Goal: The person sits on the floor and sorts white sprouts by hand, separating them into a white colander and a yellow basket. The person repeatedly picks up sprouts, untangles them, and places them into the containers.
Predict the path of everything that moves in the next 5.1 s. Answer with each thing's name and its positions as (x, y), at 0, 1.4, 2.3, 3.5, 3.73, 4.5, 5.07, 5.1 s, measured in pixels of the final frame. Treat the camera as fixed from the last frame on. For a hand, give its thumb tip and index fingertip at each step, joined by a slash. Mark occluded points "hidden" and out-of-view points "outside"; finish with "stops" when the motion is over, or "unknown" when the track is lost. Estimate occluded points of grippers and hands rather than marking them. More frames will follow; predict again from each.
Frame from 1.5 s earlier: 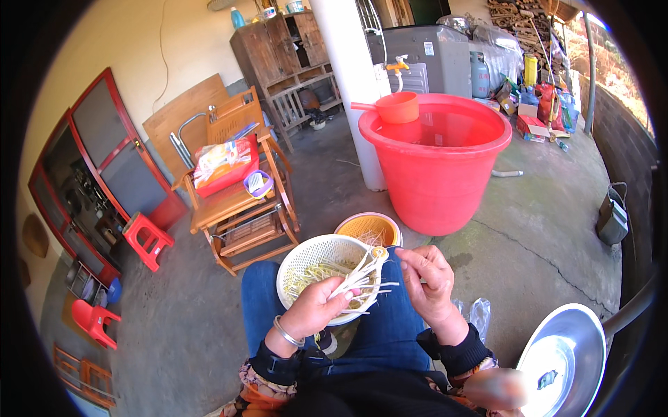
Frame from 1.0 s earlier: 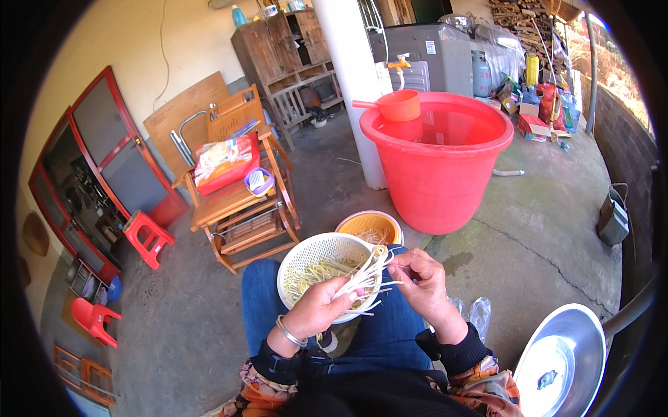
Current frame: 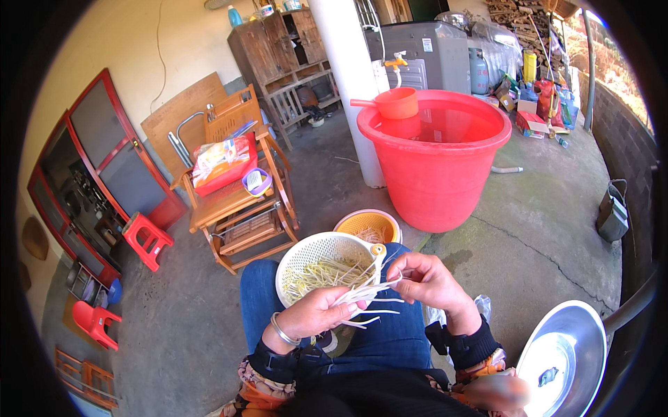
large bunch of white bean sprouts: (360, 295) (360, 299) (350, 271) (325, 277) (324, 274) (325, 271) (316, 269) (316, 269)
left hand: (356, 307)/(367, 304) (355, 310)/(357, 303) (351, 288)/(362, 290) (330, 267)/(334, 261) (330, 268)/(335, 263) (330, 268)/(337, 267) (323, 266)/(330, 266) (323, 267)/(330, 265)
right hand: (392, 285)/(388, 280) (391, 284)/(392, 277) (444, 259)/(446, 262) (357, 299)/(355, 298) (354, 300)/(355, 297) (353, 302)/(355, 302) (354, 312)/(350, 308) (353, 313)/(349, 309)

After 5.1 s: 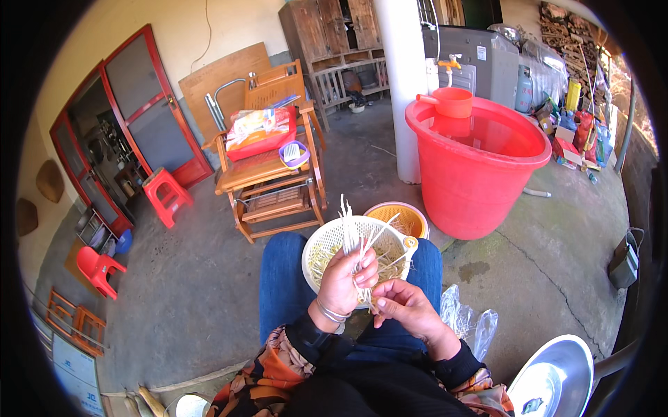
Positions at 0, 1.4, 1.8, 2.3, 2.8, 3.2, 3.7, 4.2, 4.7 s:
large bunch of white bean sprouts: (353, 250) (337, 249) (339, 247) (367, 208) (376, 196) hidden hidden hidden hidden
left hand: (360, 249)/(367, 249) (343, 244)/(348, 245) (346, 241)/(350, 247) (379, 211)/(381, 211) (381, 191)/(384, 195) (381, 191)/(385, 193) (362, 220)/(363, 221) (366, 259)/(365, 258) (367, 275)/(363, 270)
right hand: (379, 301)/(375, 297) (379, 306)/(384, 301) (371, 306)/(373, 295) (386, 271)/(387, 261) (449, 265)/(451, 264) (479, 320)/(479, 321) (472, 347)/(476, 347) (470, 313)/(472, 306) (446, 268)/(444, 262)

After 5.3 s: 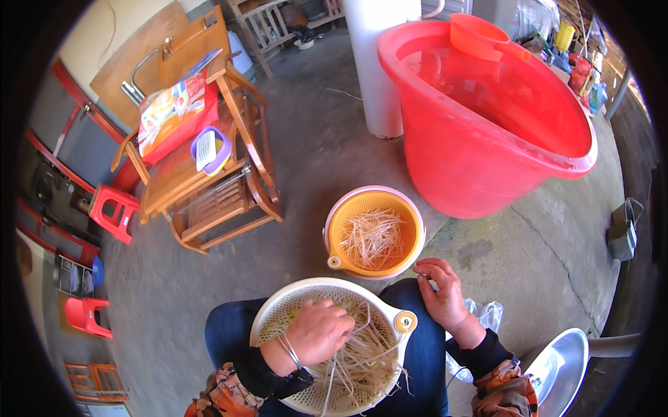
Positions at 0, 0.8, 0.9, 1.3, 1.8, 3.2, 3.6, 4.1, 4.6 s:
few white bean sprouts: hidden (342, 341) (338, 343) (326, 356) (341, 384) hidden hidden hidden hidden
small bunch of white bean sprouts: hidden hidden hidden hidden hidden hidden hidden (347, 337) (321, 343)
left hand: (345, 338)/(342, 333) (332, 340)/(334, 338) (328, 343)/(329, 342) (316, 374)/(322, 362) (326, 398)/(334, 385) (343, 277)/(344, 267) (334, 332)/(342, 325) (333, 336)/(334, 333) (301, 343)/(302, 340)
right hand: (424, 277)/(420, 270) (422, 292)/(417, 284) (420, 303)/(415, 295) (397, 354)/(394, 349) (390, 368)/(390, 368) (488, 303)/(490, 301) (469, 320)/(473, 307) (455, 319)/(454, 313) (458, 320)/(456, 314)

